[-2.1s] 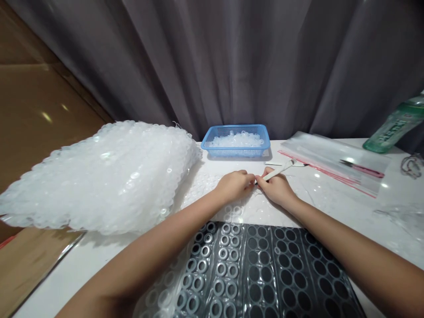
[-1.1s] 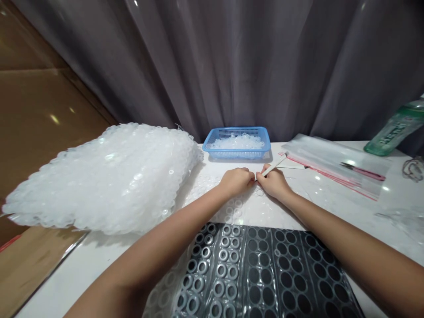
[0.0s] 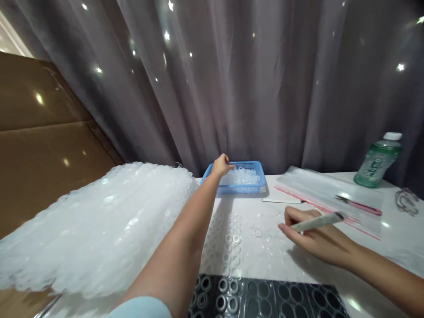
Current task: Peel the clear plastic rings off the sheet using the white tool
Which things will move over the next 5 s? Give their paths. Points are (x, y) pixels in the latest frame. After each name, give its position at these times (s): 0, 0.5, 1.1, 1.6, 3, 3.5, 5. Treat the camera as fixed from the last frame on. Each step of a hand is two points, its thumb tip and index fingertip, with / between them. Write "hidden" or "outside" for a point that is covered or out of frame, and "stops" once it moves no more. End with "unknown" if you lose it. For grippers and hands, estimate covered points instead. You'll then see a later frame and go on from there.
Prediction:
white pen-like tool: (314, 223) (339, 270) outside outside outside outside outside
left hand: (236, 165)/(231, 160) (243, 169)/(244, 171) outside outside unknown

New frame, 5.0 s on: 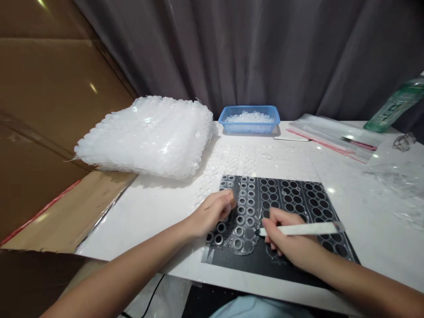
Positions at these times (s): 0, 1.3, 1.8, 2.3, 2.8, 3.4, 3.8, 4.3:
white pen-like tool: (301, 230) (284, 200) (284, 207) (288, 198) (288, 194) (286, 194) (285, 195) (280, 177)
left hand: (238, 200)/(233, 216) (253, 220)/(247, 213) (246, 196)/(242, 203) (254, 207)/(249, 206) (245, 177)/(234, 186) (253, 201)/(249, 196) (252, 199)/(249, 197) (243, 172)/(233, 182)
right hand: (264, 219)/(275, 233) (260, 199)/(268, 209) (260, 202)/(271, 210) (260, 192)/(270, 203) (260, 188)/(269, 199) (259, 185)/(268, 197) (258, 186)/(267, 197) (256, 178)/(265, 187)

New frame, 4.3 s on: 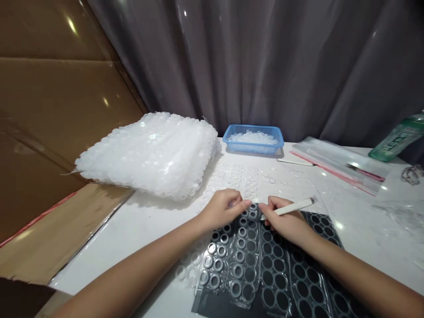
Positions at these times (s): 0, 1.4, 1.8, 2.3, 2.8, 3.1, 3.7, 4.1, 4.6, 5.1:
white pen-like tool: (288, 208) (287, 205) (287, 197) (284, 200) (285, 188) (282, 190) (277, 182) (272, 181) (272, 170) (270, 173)
left hand: (249, 200)/(237, 209) (255, 205)/(250, 207) (254, 189)/(246, 194) (258, 201)/(253, 201) (253, 183)/(246, 190) (256, 193)/(252, 196) (247, 172)/(238, 180) (252, 186)/(249, 188) (247, 163)/(240, 171) (250, 176)/(247, 180)
right hand: (261, 207)/(272, 218) (262, 204)/(269, 208) (263, 193)/(271, 198) (263, 196)/(269, 202) (263, 187)/(269, 192) (262, 190)/(268, 194) (260, 182)/(265, 183) (257, 183)/(261, 184) (258, 175)/(261, 174) (257, 178)/(261, 178)

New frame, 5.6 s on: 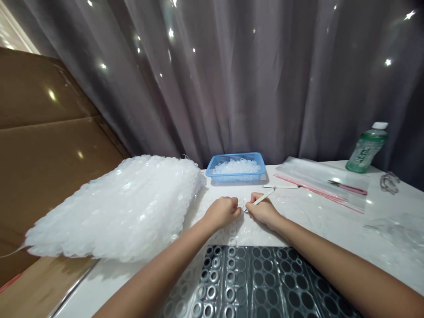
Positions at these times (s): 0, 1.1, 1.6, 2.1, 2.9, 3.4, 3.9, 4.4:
white pen-like tool: (260, 200) (259, 193) (259, 195) (262, 194) (261, 194) (266, 191) (261, 192) (259, 194)
left hand: (239, 208)/(235, 212) (239, 204)/(239, 202) (241, 203)/(240, 206) (242, 203)/(241, 207) (230, 185)/(232, 194) (238, 189)/(237, 192) (242, 201)/(244, 202) (233, 182)/(235, 187)
right hand: (248, 206)/(252, 206) (248, 200)/(252, 200) (249, 201)/(253, 202) (251, 199)/(254, 200) (249, 200)/(253, 201) (251, 194)/(254, 196) (247, 196)/(252, 198) (248, 199)/(252, 198)

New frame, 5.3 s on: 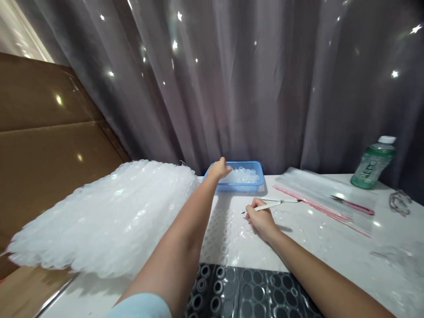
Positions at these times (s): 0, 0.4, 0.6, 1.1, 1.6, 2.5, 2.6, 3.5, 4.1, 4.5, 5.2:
white pen-like tool: (264, 207) (262, 208) (263, 207) (256, 192) (250, 201) (250, 208) (251, 207) (250, 211) (248, 212) (248, 212) (251, 223)
left hand: (231, 169)/(227, 164) (225, 156)/(226, 164) (225, 160)/(226, 166) (232, 213)/(233, 213) (230, 213)/(233, 214) (226, 207)/(227, 208) (231, 214)/(231, 213) (231, 220)/(230, 221) (234, 232)/(231, 233) (223, 206)/(228, 214) (230, 235)/(232, 233)
right hand: (248, 209)/(252, 210) (247, 209)/(251, 211) (247, 210)/(251, 212) (241, 193)/(247, 199) (240, 206)/(244, 209) (240, 210)/(245, 215) (240, 212)/(245, 215) (239, 216)/(245, 219) (237, 218)/(243, 221) (235, 216)/(241, 220) (235, 223)/(243, 230)

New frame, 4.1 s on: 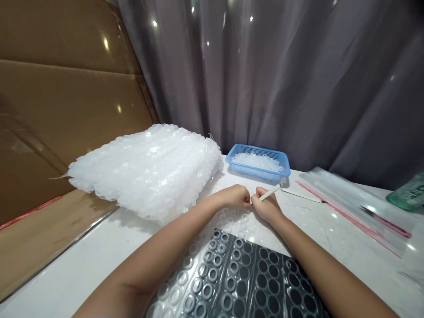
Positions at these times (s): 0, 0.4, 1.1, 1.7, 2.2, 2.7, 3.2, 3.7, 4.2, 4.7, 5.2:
white pen-like tool: (268, 194) (268, 194) (270, 205) (275, 211) (273, 213) (280, 208) (278, 218) (277, 221) (277, 222) (280, 231) (278, 231)
left hand: (250, 209)/(247, 209) (246, 182)/(248, 191) (246, 210)/(247, 209) (246, 205)/(242, 208) (247, 220)/(244, 221) (246, 209)/(241, 208) (245, 222)/(247, 224) (244, 223)/(246, 227) (245, 203)/(243, 208) (245, 227)/(244, 225) (244, 236)/(241, 241)
right hand: (255, 197)/(260, 202) (253, 195)/(259, 200) (254, 201)/(261, 209) (257, 211)/(265, 216) (255, 213)/(262, 217) (252, 211)/(256, 215) (251, 215)/(258, 221) (251, 219)/(260, 223) (252, 221)/(260, 225) (253, 227)/(260, 233) (252, 229)/(259, 234)

